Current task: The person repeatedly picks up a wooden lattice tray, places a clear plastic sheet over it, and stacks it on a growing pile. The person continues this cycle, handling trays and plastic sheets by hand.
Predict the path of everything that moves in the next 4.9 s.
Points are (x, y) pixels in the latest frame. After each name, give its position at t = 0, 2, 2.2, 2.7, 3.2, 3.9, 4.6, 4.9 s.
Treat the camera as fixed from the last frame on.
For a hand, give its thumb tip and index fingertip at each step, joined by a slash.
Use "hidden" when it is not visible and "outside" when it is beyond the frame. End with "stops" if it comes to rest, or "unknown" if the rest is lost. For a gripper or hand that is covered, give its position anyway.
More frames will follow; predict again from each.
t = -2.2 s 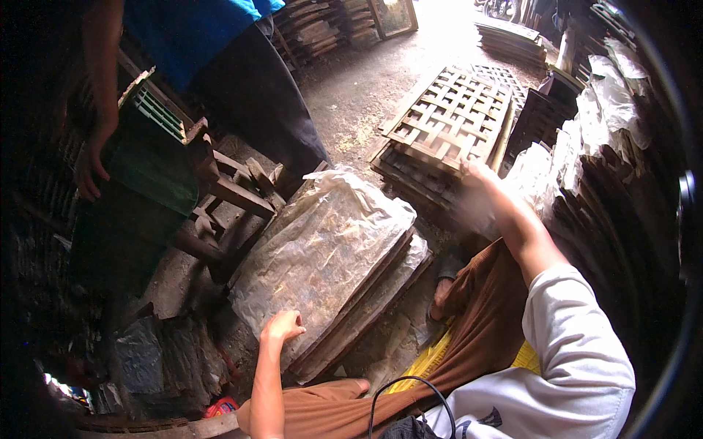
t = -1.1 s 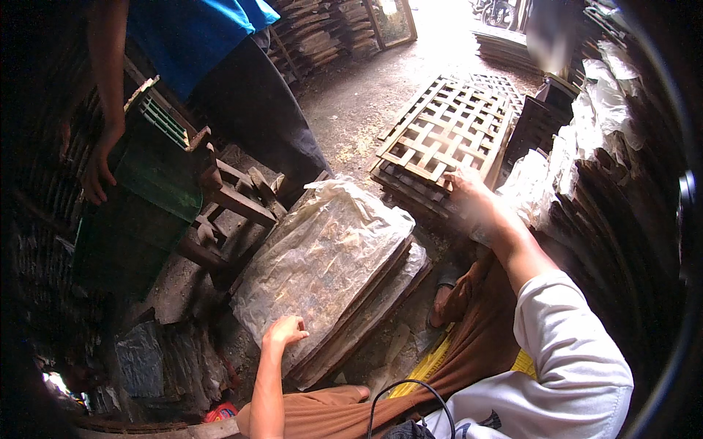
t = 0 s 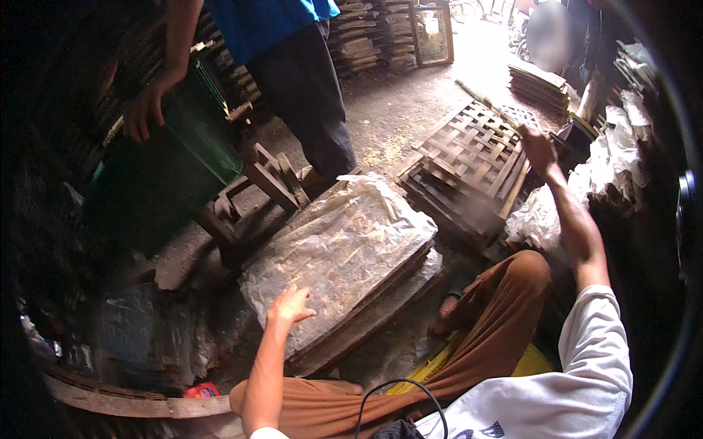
wooden lattice tray: (500, 113) (344, 243) (354, 228) (344, 202) (340, 249) (328, 252) stops
left hand: (314, 315)/(306, 297) (258, 291)/(257, 298) (274, 285)/(266, 288) (254, 281)/(247, 285) (220, 308)/(211, 297) (229, 303)/(239, 307) (243, 305)/(222, 288) (268, 328)/(248, 333)
right hand: (523, 137)/(523, 129) (445, 173)/(441, 170) (461, 160)/(457, 152) (464, 154)/(457, 146) (440, 153)/(422, 145) (398, 185)/(387, 168) (406, 192)/(388, 181) (397, 190)/(378, 185)

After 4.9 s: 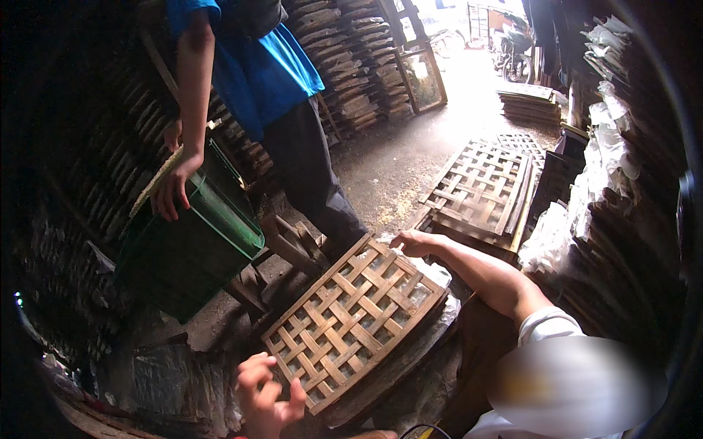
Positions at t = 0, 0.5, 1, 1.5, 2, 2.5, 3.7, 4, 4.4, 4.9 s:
clear plastic sheet: hidden hidden hidden outside hidden hidden (313, 338) (304, 330) (319, 318) (325, 308)
left hand: (295, 381)/(277, 384) outside (275, 421)/(295, 418) outside/(299, 424) outside outside (370, 338)/(360, 310) (338, 344)/(331, 332) (313, 350)/(307, 345) (297, 349)/(295, 346)
right hand: (406, 249)/(388, 246) (389, 258)/(379, 261) (372, 260)/(372, 264) (380, 243)/(380, 239) (383, 254)/(378, 250) (398, 250)/(390, 253) (363, 297)/(335, 284) (363, 275)/(342, 272) (368, 241)/(357, 241) (383, 214)/(372, 211)

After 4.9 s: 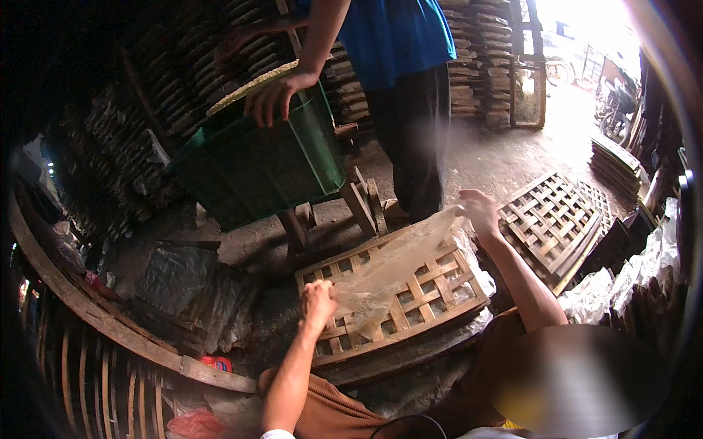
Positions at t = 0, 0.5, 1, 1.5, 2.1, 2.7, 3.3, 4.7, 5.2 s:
clear plastic sheet: (390, 267) (363, 241) (391, 259) (390, 291) (397, 288) (407, 275) (397, 276) (404, 281) (387, 283)
left hand: (331, 295)/(330, 291) (275, 253)/(275, 254) (325, 315)/(325, 308) (347, 358)/(340, 346) (332, 312)/(329, 311) (280, 295)/(279, 284) (289, 315)/(283, 298) (341, 335)/(348, 317) (348, 335)/(352, 318)
right hand: (468, 202)/(459, 195) (462, 206)/(457, 187) (476, 251)/(465, 238) (474, 278)/(461, 268) (474, 290)/(468, 289) (462, 285)/(460, 286) (464, 266)/(456, 239) (453, 272)/(454, 273) (460, 270)/(461, 269)

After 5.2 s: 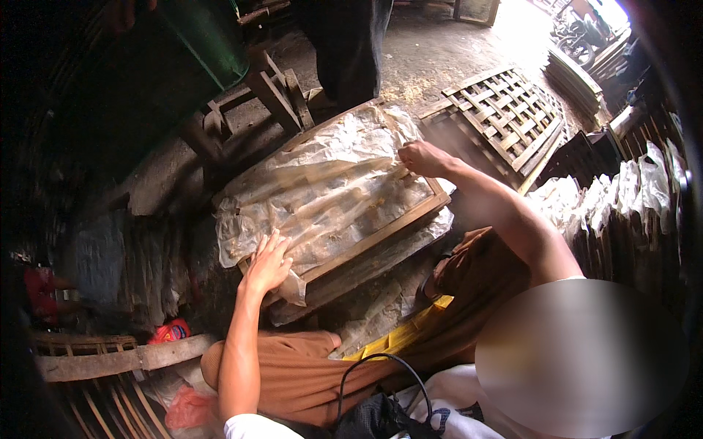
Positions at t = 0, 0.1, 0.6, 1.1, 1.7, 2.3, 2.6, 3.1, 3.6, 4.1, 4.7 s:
clear plastic sheet: (322, 194) (321, 195) (322, 195) (317, 199) (305, 201) (293, 202) (313, 189) (307, 194) (298, 201) (347, 179) (389, 185)
left hand: (288, 261)/(287, 239) (288, 262)/(287, 241) (289, 262)/(286, 240) (292, 263)/(289, 240) (295, 265)/(290, 240) (292, 267)/(288, 242) (287, 265)/(286, 247) (300, 219)/(282, 188) (302, 240)/(273, 202) (287, 242)/(268, 216) (280, 227)/(270, 237)
right hand: (407, 164)/(409, 163) (409, 160)/(409, 159) (407, 162)/(404, 158) (397, 166)/(386, 167) (382, 211)/(378, 208) (378, 118)/(375, 107) (400, 153)/(392, 134) (307, 199)/(287, 184) (336, 169)/(322, 148) (393, 136)/(391, 114) (501, 174)/(503, 157)

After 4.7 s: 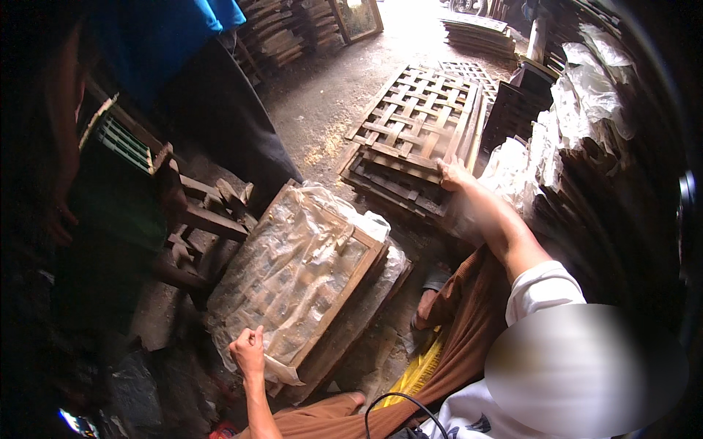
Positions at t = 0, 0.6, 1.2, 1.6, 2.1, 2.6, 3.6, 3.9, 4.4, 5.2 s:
wooden lattice tray: (415, 114) (417, 117) (403, 107) (370, 128) (328, 98) (294, 177) (291, 294) (287, 289) (262, 277) (293, 279)
left hand: (259, 329)/(255, 339) (261, 327)/(256, 335) (263, 324)/(259, 328) (294, 282)/(268, 265) (301, 192)/(292, 183) (186, 283)/(210, 273) (212, 359)/(218, 358) (213, 365)/(208, 357) (181, 388)/(171, 379) (212, 363)/(214, 359)
right hand: (442, 177)/(437, 159) (433, 176)/(436, 160) (411, 133)/(412, 138) (376, 113)/(373, 128) (304, 134)/(306, 148) (390, 117)/(399, 97) (341, 202)/(341, 205) (334, 193)/(334, 196) (323, 162)/(323, 151) (346, 198)/(331, 178)

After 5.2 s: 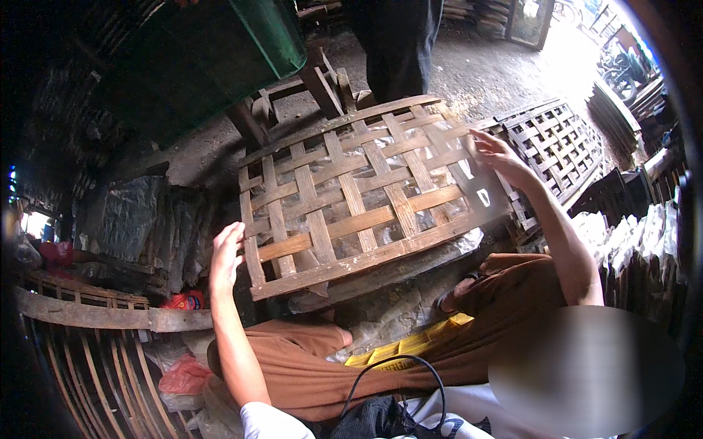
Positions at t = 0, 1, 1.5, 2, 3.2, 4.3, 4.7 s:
clear plastic sheet: hidden hidden (215, 416) outside (137, 322) (359, 167) (397, 154)
left hand: (240, 226)/(240, 223) (271, 241)/(269, 244) (288, 207)/(265, 198) (224, 374)/(223, 376) (249, 136)/(219, 99) (205, 187)/(192, 172) (371, 205)/(332, 151)
right hand: (475, 157)/(468, 133) (471, 169)/(466, 166) (481, 163)/(478, 158) (465, 150)/(456, 141) (350, 187)/(356, 145) (413, 99)/(411, 96) (391, 120)/(390, 114)

